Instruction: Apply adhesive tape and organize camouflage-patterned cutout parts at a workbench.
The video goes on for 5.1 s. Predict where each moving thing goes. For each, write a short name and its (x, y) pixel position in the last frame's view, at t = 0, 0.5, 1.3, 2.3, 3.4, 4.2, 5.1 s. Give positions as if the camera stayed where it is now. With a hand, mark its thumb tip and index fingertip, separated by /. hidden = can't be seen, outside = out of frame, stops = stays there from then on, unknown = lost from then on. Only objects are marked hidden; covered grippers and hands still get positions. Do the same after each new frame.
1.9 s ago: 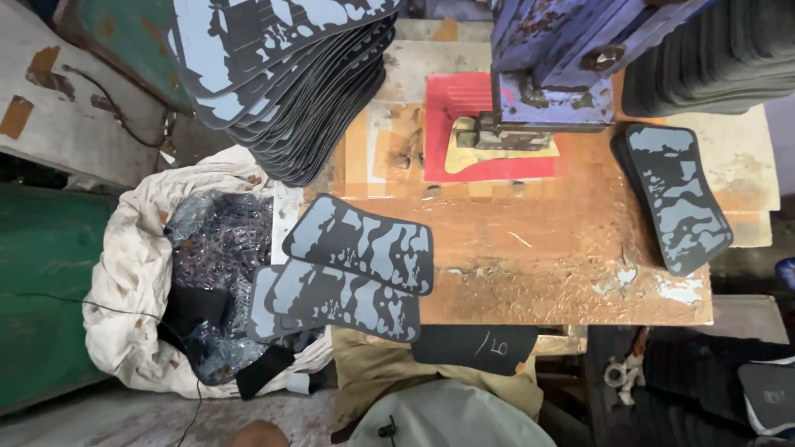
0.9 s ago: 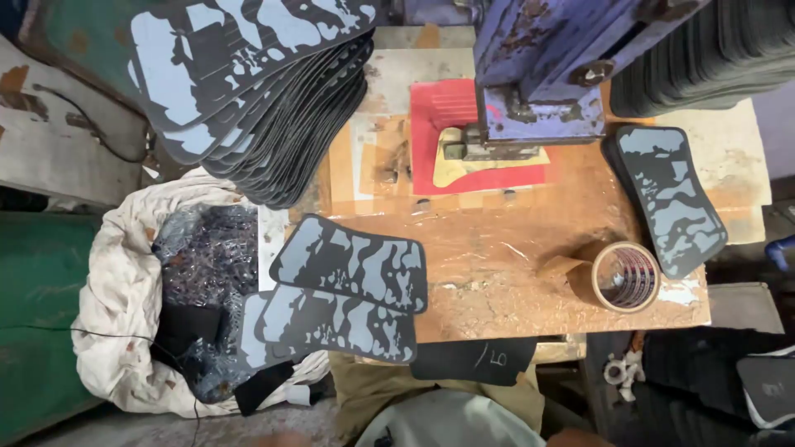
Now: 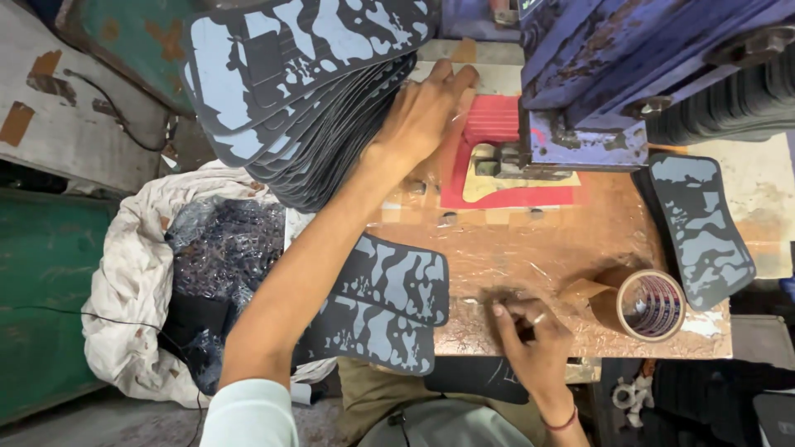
brown tape roll: (645, 304) (645, 304) (645, 304) (645, 304) outside hidden hidden
strip of brown tape: (452, 143) (454, 151) (439, 159) (442, 142) (450, 140) stops
camouflage cutout: (699, 230) (699, 230) (699, 230) (699, 230) (699, 230) (699, 230) (532, 272)
left hand: (459, 112)/(467, 81) (450, 126)/(462, 79) (418, 152)/(402, 153) (454, 199)/(451, 153) (444, 183)/(434, 136) (443, 234)/(434, 195) (405, 273)/(386, 223)
right hand: (495, 307)/(507, 309) (488, 302)/(501, 306) (482, 307)/(495, 312) (483, 307)/(495, 311) outside (768, 183)/outside (484, 339)/(508, 284)

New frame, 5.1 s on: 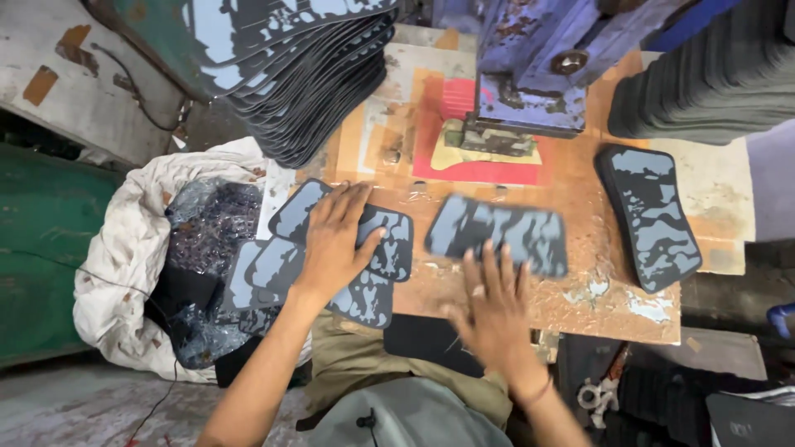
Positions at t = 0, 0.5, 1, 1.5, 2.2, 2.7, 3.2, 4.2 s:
camouflage cutout: (497, 236) (480, 131) (460, 149) (464, 150) (464, 150) (464, 150) (474, 152) (344, 233)
camouflage cutout: (652, 217) (652, 217) (652, 217) (652, 217) (652, 217) (656, 202) (484, 236) (455, 161)
left hand: (381, 230)/(366, 181) (391, 177)/(389, 130) (387, 174)/(398, 151) (380, 184)/(386, 152) (362, 224)/(361, 199) (361, 226)/(360, 201) (419, 144)/(401, 137) (309, 239)/(307, 236)
right hand: (449, 298)/(475, 248) (420, 185)/(449, 144) (410, 219)/(421, 169) (441, 259)/(450, 214) (591, 242)/(622, 225) (653, 232)/(660, 224) (469, 267)/(481, 246) (404, 228)/(419, 183)

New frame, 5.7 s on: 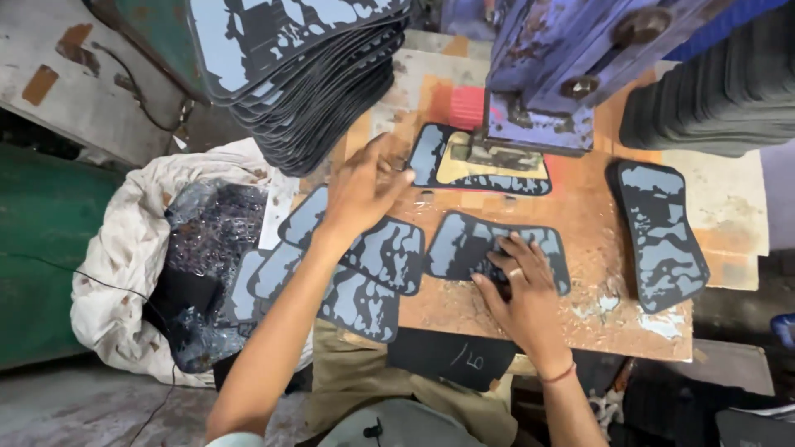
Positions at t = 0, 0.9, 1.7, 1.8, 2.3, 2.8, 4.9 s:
camouflage cutout: (360, 242) (360, 242) (360, 242) (360, 242) (360, 242) (361, 218) (352, 241)
camouflage cutout: (478, 163) (349, 228) (339, 233) (305, 139) (278, 22) (278, 22) hidden
camouflage cutout: (499, 252) (474, 165) (475, 165) (475, 165) (475, 165) (480, 171) (279, 41)
camouflage cutout: (661, 236) (661, 236) (661, 236) (661, 236) (654, 237) (493, 258) (469, 164)
camouflage cutout: hidden hidden hidden hidden hidden (631, 235) (613, 235)
left hand: (411, 173)/(388, 136) (307, 239)/(309, 229) (284, 232)/(279, 225) (236, 167)/(231, 163) (360, 168)/(336, 120) (430, 171)/(412, 169) (198, 9)/(150, 4)
right hand: (478, 280)/(491, 260) (415, 228)/(429, 178) (510, 288)/(529, 250) (582, 255)/(636, 230) (625, 250)/(649, 233) (463, 295)/(478, 262) (598, 267)/(603, 246)

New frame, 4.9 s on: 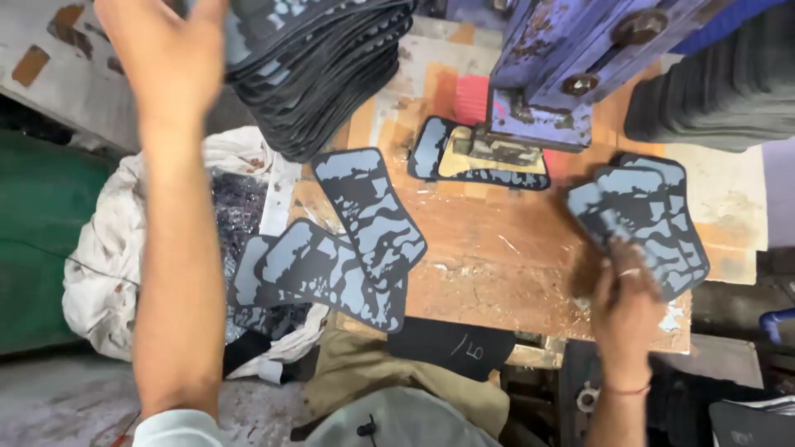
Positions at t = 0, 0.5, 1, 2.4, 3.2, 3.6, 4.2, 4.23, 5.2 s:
camouflage cutout: (369, 215) (369, 215) (369, 215) (369, 215) (369, 215) (369, 215) (369, 215) (369, 215) (375, 183)
camouflage cutout: (479, 156) (493, 146) (335, 211) outside outside outside outside outside hidden
camouflage cutout: (621, 230) (496, 234) (494, 161) (495, 148) (344, 222) (353, 219) (356, 215) (350, 210) (277, 22)
camouflage cutout: hidden (653, 234) (653, 234) (576, 252) (495, 217) (490, 152) (502, 161) (502, 161) (496, 164)
camouflage cutout: hidden hidden hidden (676, 232) (676, 232) (676, 232) (676, 232) (676, 232) (496, 235)
left hand: outside (445, 137)/(421, 139) (297, 228)/(295, 215) outside (300, 223)/(297, 216) (318, 225)/(316, 228) (317, 219)/(306, 217) (309, 207)/(296, 203) (448, 158)/(427, 159)
right hand: (606, 261)/(611, 241) (460, 263)/(473, 238) (431, 224)/(454, 172) (563, 278)/(584, 249) (440, 287)/(460, 232) (424, 214)/(445, 166) (469, 301)/(494, 256) (497, 292)/(525, 251) (437, 291)/(458, 249)

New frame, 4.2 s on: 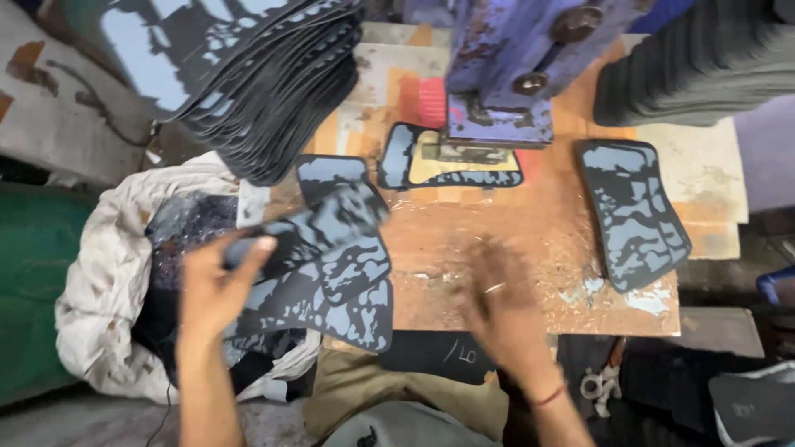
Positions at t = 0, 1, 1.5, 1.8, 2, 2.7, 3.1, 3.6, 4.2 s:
camouflage cutout: (342, 205) (318, 208) (292, 216) stops
camouflage cutout: (307, 232) (190, 59) (190, 59) (190, 59) (190, 59) hidden hidden hidden hidden
camouflage cutout: (450, 160) (446, 163) (307, 264) (311, 270) (302, 264) (183, 47) stops
camouflage cutout: (627, 215) (447, 237) (423, 159) (431, 168) (429, 161) (429, 161) (431, 154) (431, 174) (224, 222)
camouflage cutout: hidden (600, 204) (600, 204) (600, 204) (600, 204) (593, 213) (447, 249) (451, 250) (425, 157)
left hand: (262, 236)/(250, 234) (398, 164)/(378, 168) (273, 266)/(269, 262) (273, 272)/(272, 269) (262, 272)/(260, 268) (176, 131)/(133, 105) (377, 145)/(356, 111) (383, 159)/(371, 154) (161, 233)/(168, 219)
right hand: (465, 290)/(485, 246) (406, 298)/(420, 253) (373, 229)/(384, 177) (385, 250)/(395, 198) (419, 296)/(425, 248) (575, 235)/(581, 217) (442, 270)/(455, 253) (406, 326)/(423, 270) (371, 224)/(385, 173)

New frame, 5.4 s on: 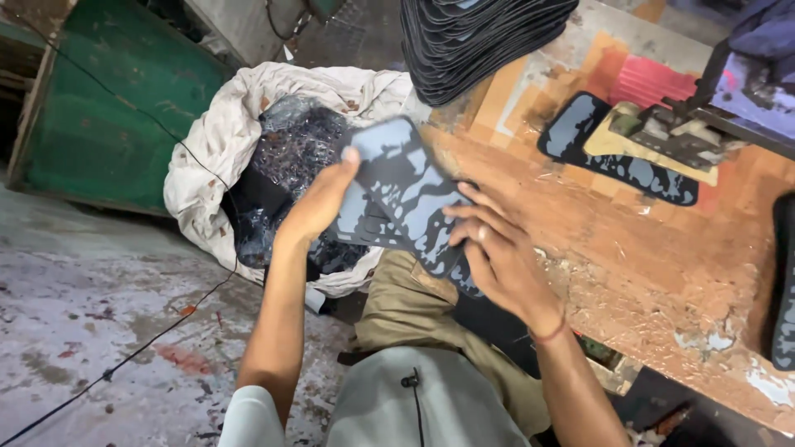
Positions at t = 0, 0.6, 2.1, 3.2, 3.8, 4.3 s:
camouflage cutout: (410, 192) (432, 215) (634, 249) stops
camouflage cutout: (388, 226) (418, 250) (394, 205) (482, 166) (414, 163) (427, 158)
camouflage cutout: (356, 221) (380, 243) (381, 220) (497, 233) stops
dark cutout piece: hidden hidden hidden (338, 339) (346, 342) (372, 324)
left hand: (359, 160)/(375, 170) (384, 196)/(391, 173) (350, 208)/(326, 189) (421, 128)/(417, 130) (372, 171)/(368, 122) (376, 158)/(376, 147)
right hand: (479, 232)/(467, 236) (517, 234)/(511, 244) (561, 339)/(556, 321) (392, 341)/(366, 332) (404, 347)/(377, 335) (445, 342)/(413, 323)

